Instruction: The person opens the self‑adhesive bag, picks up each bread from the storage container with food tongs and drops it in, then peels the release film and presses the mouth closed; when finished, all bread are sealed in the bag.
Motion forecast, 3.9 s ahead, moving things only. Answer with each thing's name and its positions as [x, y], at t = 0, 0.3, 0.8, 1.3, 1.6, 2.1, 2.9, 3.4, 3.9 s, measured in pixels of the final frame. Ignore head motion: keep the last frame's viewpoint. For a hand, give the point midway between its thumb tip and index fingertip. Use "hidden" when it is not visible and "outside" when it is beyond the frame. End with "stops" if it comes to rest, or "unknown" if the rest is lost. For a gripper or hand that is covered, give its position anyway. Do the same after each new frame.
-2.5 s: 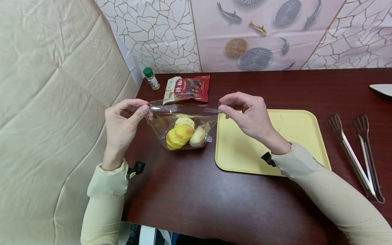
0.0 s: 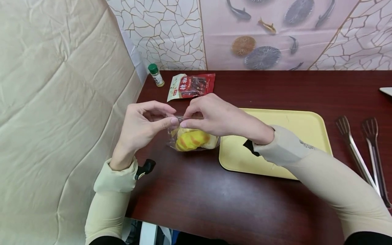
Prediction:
clear plastic bag of bread rolls: [193, 135] [193, 135] [194, 132] [193, 129] [193, 128] [194, 127] [187, 140] [190, 137] [190, 136]
left hand: [180, 117] [185, 120] [182, 116] [176, 114] [174, 112] [170, 114] [171, 108] [178, 107] [177, 104]
right hand: [188, 126] [187, 126] [205, 122] [221, 120] [228, 118] [230, 117] [219, 120] [218, 112] [218, 106]

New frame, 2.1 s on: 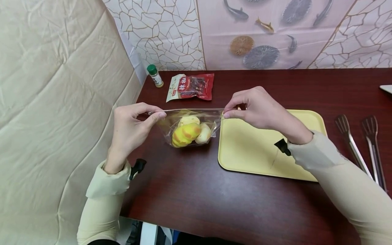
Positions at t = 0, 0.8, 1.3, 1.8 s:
clear plastic bag of bread rolls: [192, 127] [186, 141] [189, 137] [189, 136]
left hand: [168, 114] [170, 109] [177, 108] [176, 104]
right hand: [227, 117] [218, 120] [217, 112] [217, 106]

